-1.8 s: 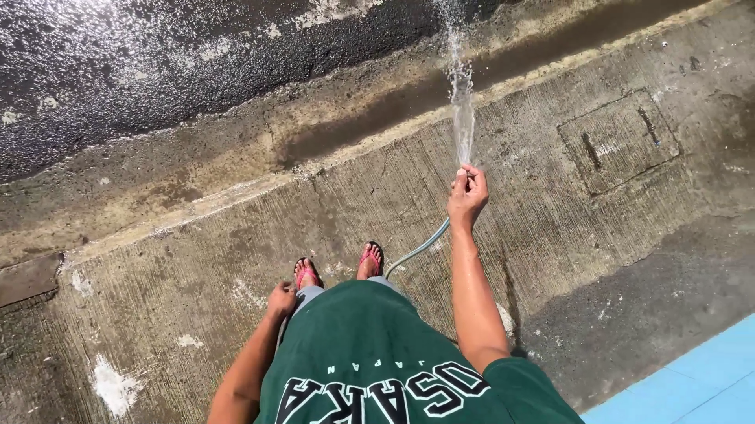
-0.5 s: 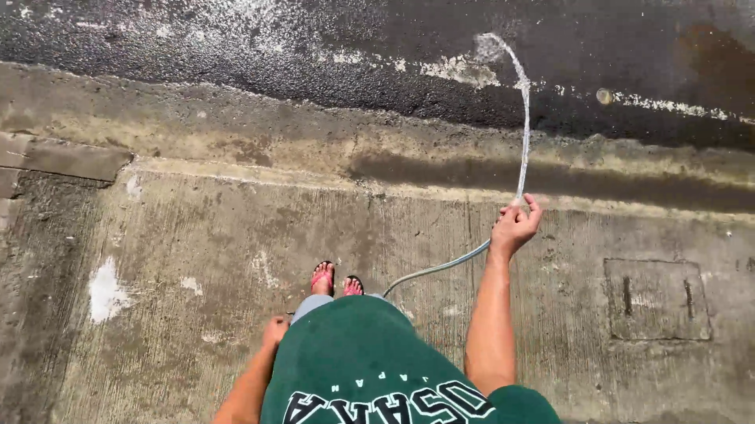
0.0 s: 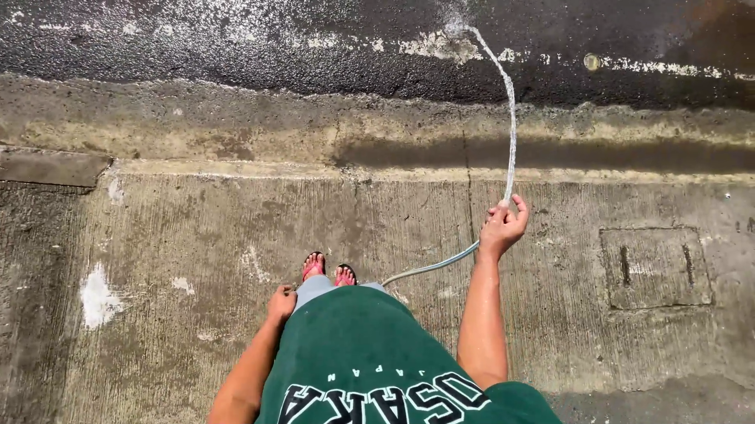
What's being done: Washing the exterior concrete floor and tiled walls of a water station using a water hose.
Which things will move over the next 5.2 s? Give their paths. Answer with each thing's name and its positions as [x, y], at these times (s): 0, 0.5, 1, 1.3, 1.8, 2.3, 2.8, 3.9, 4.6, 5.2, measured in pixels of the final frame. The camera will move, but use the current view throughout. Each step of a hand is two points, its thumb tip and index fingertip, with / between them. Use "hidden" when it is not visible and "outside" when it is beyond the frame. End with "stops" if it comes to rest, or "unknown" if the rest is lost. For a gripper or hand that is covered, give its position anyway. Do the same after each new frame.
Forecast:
water hose: [448, 260] [443, 264] [426, 267] [410, 273] [392, 277] [384, 275] [381, 268] [403, 268] [433, 260] [414, 297]
left hand: [296, 286]/[292, 281] [290, 295]/[287, 290] [282, 303]/[278, 299] [278, 304]/[273, 298] [269, 312]/[264, 305] [269, 315]/[263, 308] [267, 317]/[262, 311] [269, 312]/[265, 306] [285, 291]/[283, 287] [285, 276]/[282, 272]
right hand: [506, 203]/[515, 196] [503, 204]/[510, 198] [473, 203]/[473, 199] [446, 208]/[445, 205] [421, 209]/[419, 205] [409, 205]/[407, 201] [401, 198]/[398, 194] [459, 193]/[458, 190] [506, 195]/[506, 191] [461, 247]/[460, 244]

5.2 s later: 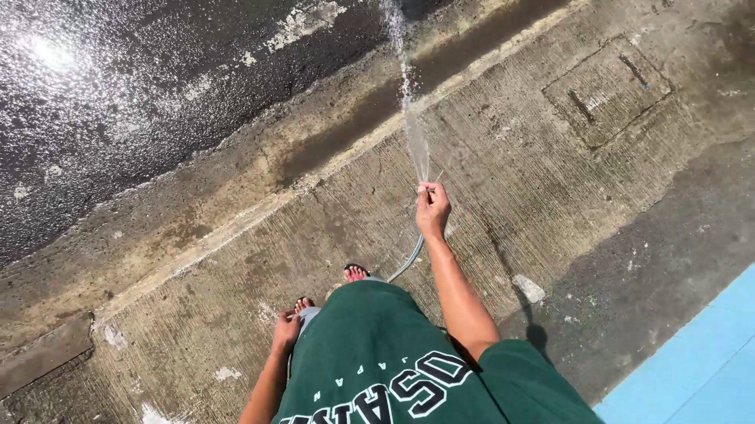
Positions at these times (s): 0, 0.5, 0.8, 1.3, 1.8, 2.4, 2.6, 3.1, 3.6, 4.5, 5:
water hose: [413, 256] [408, 272] [397, 277] [401, 322] [412, 329] [428, 305] [430, 323] [468, 313] [514, 355] [549, 355] [553, 349]
left hand: [299, 310]/[295, 307] [277, 326]/[274, 323] [271, 329]/[268, 325] [262, 333]/[260, 329] [254, 341]/[253, 337] [263, 315]/[261, 309] [278, 287]/[276, 282] [366, 223]/[370, 221] [504, 332]/[525, 338] [631, 369]/[627, 367] [599, 342]/[600, 343]
right hand: [424, 187]/[422, 185] [427, 200]/[424, 197] [403, 205]/[400, 201] [408, 255]/[407, 252] [447, 260]/[447, 255] [472, 273]/[471, 268] [475, 299]/[480, 300] [549, 329]/[560, 340] outside [442, 364]/[429, 367] [497, 388]/[479, 384]

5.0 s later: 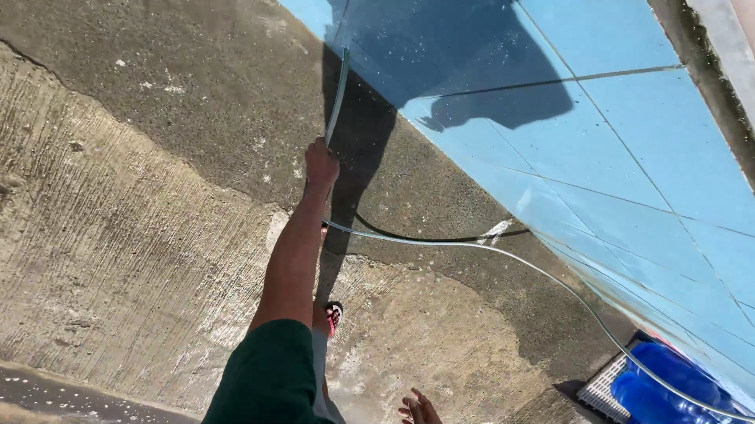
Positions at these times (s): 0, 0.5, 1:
water hose: [354, 232] [328, 245] [291, 280]
left hand: [326, 152]/[326, 144] [306, 185]/[293, 163] [282, 345]/[265, 336]
right hand: [412, 397]/[412, 387] [410, 410]/[409, 404] [451, 371]/[445, 361]

